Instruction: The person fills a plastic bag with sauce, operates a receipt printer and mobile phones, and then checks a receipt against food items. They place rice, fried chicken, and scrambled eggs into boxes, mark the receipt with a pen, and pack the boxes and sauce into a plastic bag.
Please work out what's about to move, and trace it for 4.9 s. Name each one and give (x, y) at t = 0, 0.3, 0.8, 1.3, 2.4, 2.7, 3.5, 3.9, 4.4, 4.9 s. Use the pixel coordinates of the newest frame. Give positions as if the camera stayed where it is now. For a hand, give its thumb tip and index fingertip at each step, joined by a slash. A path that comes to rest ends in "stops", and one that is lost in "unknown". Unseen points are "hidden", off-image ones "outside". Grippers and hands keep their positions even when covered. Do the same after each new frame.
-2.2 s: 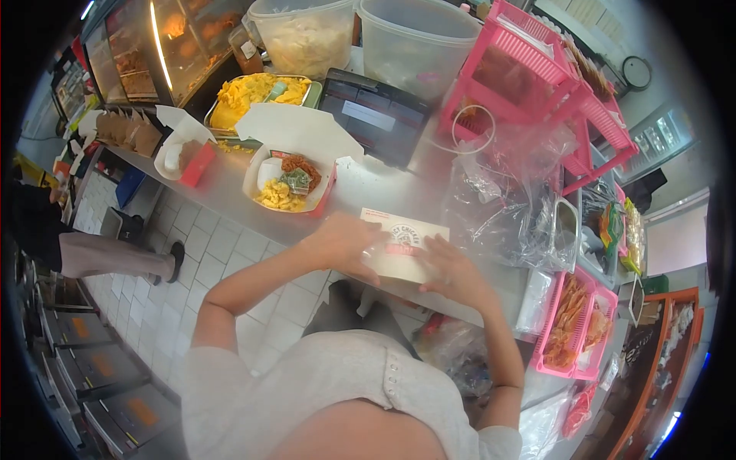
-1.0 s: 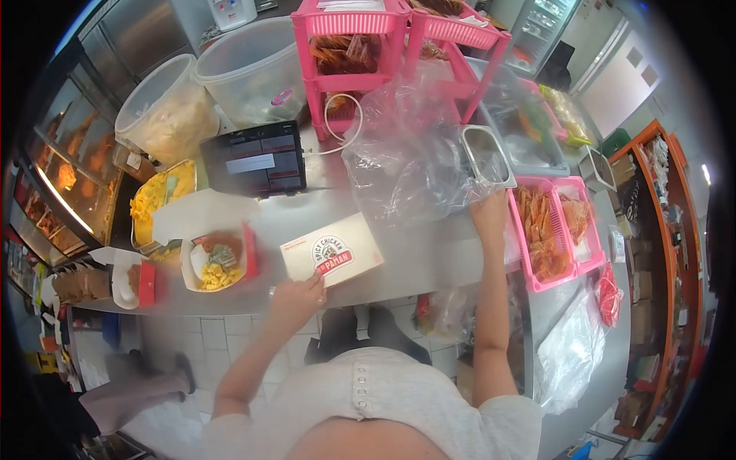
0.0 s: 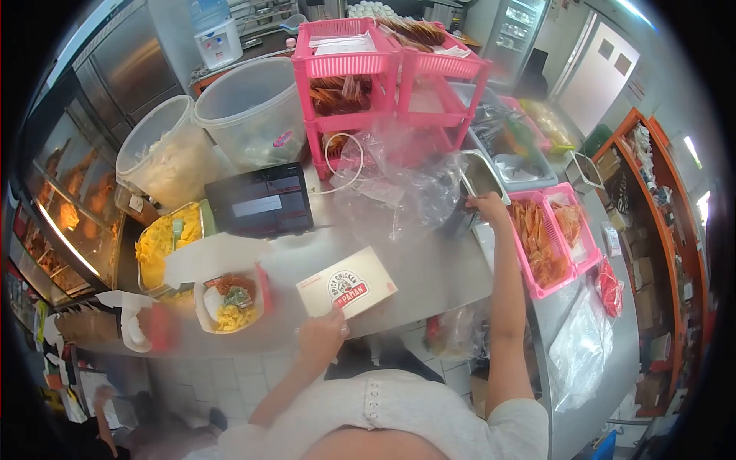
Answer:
small cream and red chicken box: (346, 285) (346, 285) (346, 285) (342, 289) (345, 289) (344, 288) (339, 291) (338, 290) (325, 300) (325, 300)
large cream and red chicken box: (231, 298) (231, 298) (231, 298) (231, 298) (231, 298) (231, 298) (231, 298) (231, 298) (237, 295) (255, 275)
left hand: (344, 327)/(339, 314) (343, 326)/(339, 315) (342, 327)/(339, 316) (340, 324)/(337, 315) (341, 324)/(339, 316) (342, 324)/(340, 316) (339, 322)/(337, 318) (339, 324)/(337, 316) (243, 327)/(243, 330) (210, 287)/(204, 291)
right hand: (465, 198)/(468, 205) (475, 204)/(471, 214) (478, 229)/(476, 233) (481, 224)/(481, 224) (481, 225)/(478, 227) (483, 228)/(484, 229) (358, 308)/(369, 282) (363, 313)/(355, 305) (275, 281)/(279, 263) (279, 205)/(280, 177)

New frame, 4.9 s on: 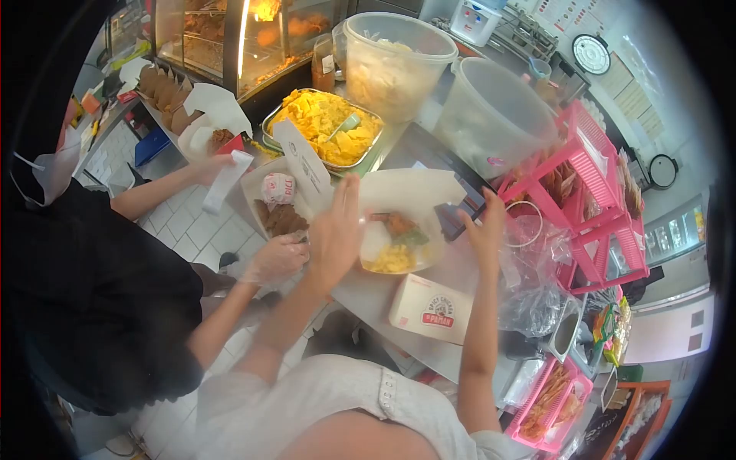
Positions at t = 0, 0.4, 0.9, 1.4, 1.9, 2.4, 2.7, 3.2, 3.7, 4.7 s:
large cream and red chicken box: (400, 238) (402, 235) (409, 227) (402, 231) (400, 234) (435, 267) (449, 311) (448, 317) (445, 322) (451, 321)
left hand: (365, 211)/(355, 206) (395, 187)/(380, 187) (404, 170)/(386, 184) (391, 166)/(393, 160) (365, 221)/(361, 214) (396, 246)/(383, 250) (413, 291)/(401, 269) (395, 307)/(402, 293) (405, 308)/(413, 272) (411, 343)/(430, 301)
right hand: (465, 211)/(488, 195) (451, 209)/(449, 198) (479, 197)/(453, 193) (464, 189)/(457, 178) (437, 237)/(436, 236) (491, 276)/(490, 290) (497, 323)/(510, 312) (491, 335)/(499, 319) (483, 341)/(496, 319) (461, 365)/(472, 329)

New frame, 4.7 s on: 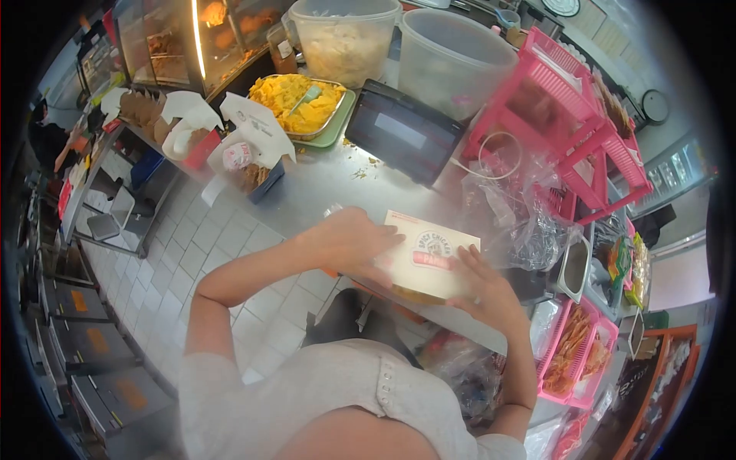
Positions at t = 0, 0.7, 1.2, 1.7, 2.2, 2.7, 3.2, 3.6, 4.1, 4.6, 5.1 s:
white paper receipt: (332, 212) hidden hidden hidden (324, 232) (342, 242) hidden hidden hidden hidden hidden
left hand: (387, 284)/(400, 237) (387, 285)/(397, 264) (389, 250)/(381, 214) (389, 286)/(394, 249) (377, 280)/(389, 249) (384, 297)/(398, 277) (407, 289)/(415, 284) (411, 288)/(413, 285) (413, 288)/(413, 286) (411, 285)/(412, 281) (408, 287)/(409, 282)
right hand: (450, 305)/(454, 263) (451, 293)/(451, 277) (454, 288)/(453, 275) (430, 304)/(441, 285) (427, 300)/(437, 286) (436, 302)/(439, 292) (504, 296)/(509, 292) (550, 276)/(544, 286) (542, 306)/(535, 309) (534, 308)/(529, 308) (420, 294)/(422, 285)

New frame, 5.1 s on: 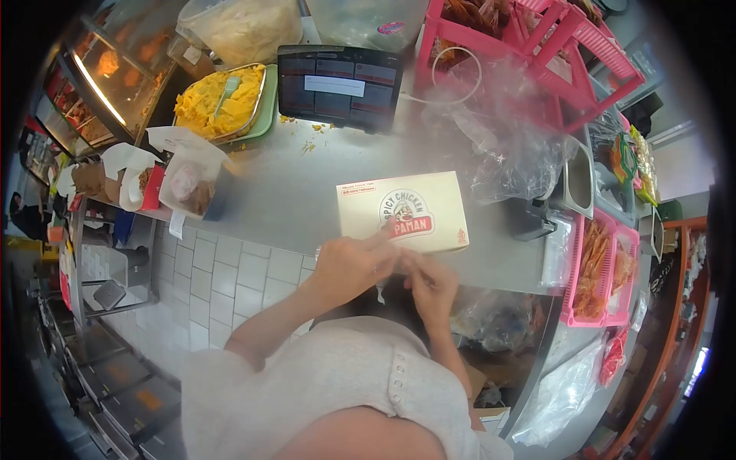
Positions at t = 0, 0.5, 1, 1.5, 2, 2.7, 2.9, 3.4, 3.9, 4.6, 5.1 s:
white paper receipt: hidden hidden hidden hidden (522, 421) (441, 400) (392, 405) hidden hidden hidden hidden
left hand: (388, 261)/(387, 255) (386, 261)/(387, 253) (417, 289)/(416, 279) (543, 417)/(555, 406) (548, 415)/(546, 411) (448, 399)/(450, 388) (369, 420)/(367, 405) (335, 425)/(332, 422) (326, 411)/(323, 410) (309, 396)/(302, 394) (504, 154)/(479, 93)
right hand: (406, 263)/(406, 252) (409, 265)/(410, 256) (535, 408)/(539, 409) (566, 406)/(572, 405) (553, 417)/(556, 412) (442, 408)/(437, 404) (401, 411)/(399, 403) (355, 430)/(349, 424) (339, 414)/(341, 408) (315, 381)/(310, 377) (514, 150)/(520, 129)

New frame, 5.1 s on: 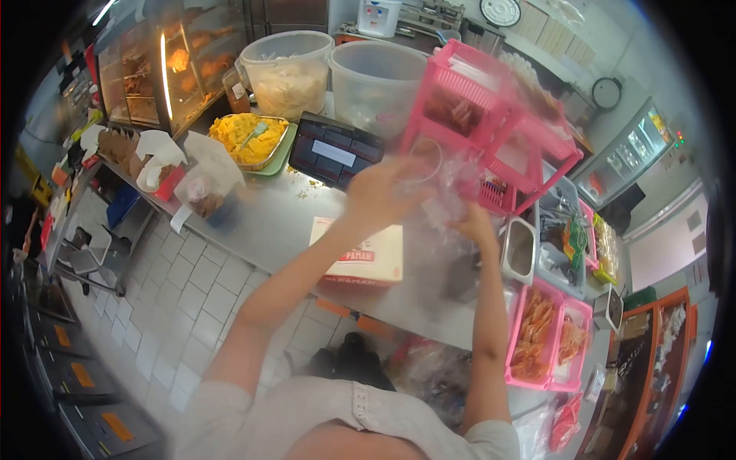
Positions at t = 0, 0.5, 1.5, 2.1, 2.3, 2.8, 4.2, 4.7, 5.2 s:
small cream and red chicken box: (356, 274) (356, 274) (356, 274) (356, 274) (356, 274) (356, 274) (371, 260) (246, 245) (283, 212)
large cream and red chicken box: (359, 252) (359, 252) (359, 252) (359, 252) (350, 255) (246, 241) (284, 214) (284, 214) hidden
clear plastic carrier bag: (446, 207) (431, 194) (262, 221) (294, 222) (297, 221) (321, 199) (293, 215) (302, 196) (287, 216)
left hand: (424, 201)/(413, 162) (409, 138)/(422, 140) (220, 261)/(205, 236) (255, 268)/(236, 243) (266, 272)/(239, 243) (276, 252)/(260, 234) (279, 250)/(245, 214) (258, 266)/(258, 241) (268, 248)/(236, 207)
right hand: (455, 219)/(462, 203) (477, 225)/(457, 212) (302, 226)/(280, 209) (316, 246)/(281, 216) (364, 291)/(326, 230) (278, 253)/(228, 208) (361, 285)/(348, 215) (273, 251)/(218, 220) (301, 225)/(260, 198)

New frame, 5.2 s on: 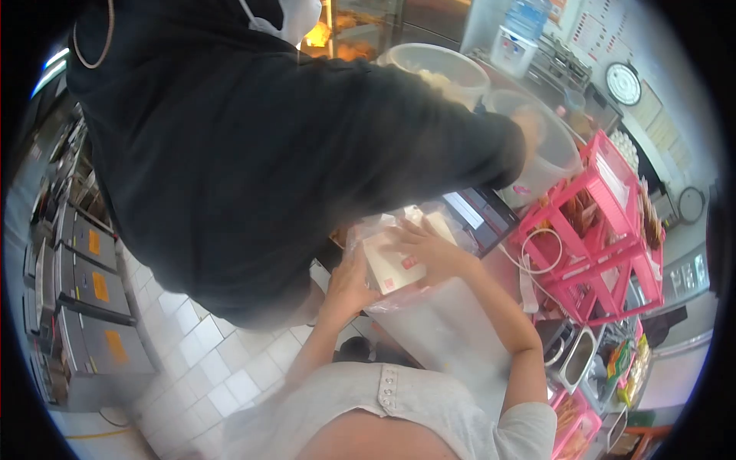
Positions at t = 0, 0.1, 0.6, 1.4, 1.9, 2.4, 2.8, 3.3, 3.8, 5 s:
small cream and red chicken box: (400, 258) (403, 252) (458, 299) (523, 350) (523, 350) (523, 350) (523, 350) (521, 358) (492, 393) (478, 393)
clear plastic carrier bag: (403, 262) (400, 259) (458, 301) (552, 347) (552, 347) (552, 347) (540, 341) (518, 359) (495, 392) (481, 382)
clear disposable plastic glove: hidden hidden hidden (588, 377) (593, 375) (634, 366) (480, 324) hidden hidden hidden
left hand: (379, 296)/(358, 240) (377, 296)/(360, 240) (413, 292)/(427, 246) (525, 324)/(534, 259) (512, 334)/(524, 291) (520, 337)/(523, 279) (523, 386)/(546, 338) (494, 360)/(497, 337) (517, 419)/(535, 408) (526, 384)/(543, 397)
right hand: (419, 284)/(390, 243) (428, 255)/(427, 217) (534, 335)/(528, 337) (584, 385)/(586, 381) (594, 387)/(597, 384) (637, 383)/(639, 380) (466, 341)/(460, 331) (562, 434)/(571, 426) (530, 431)/(580, 412) (510, 418)/(503, 415)

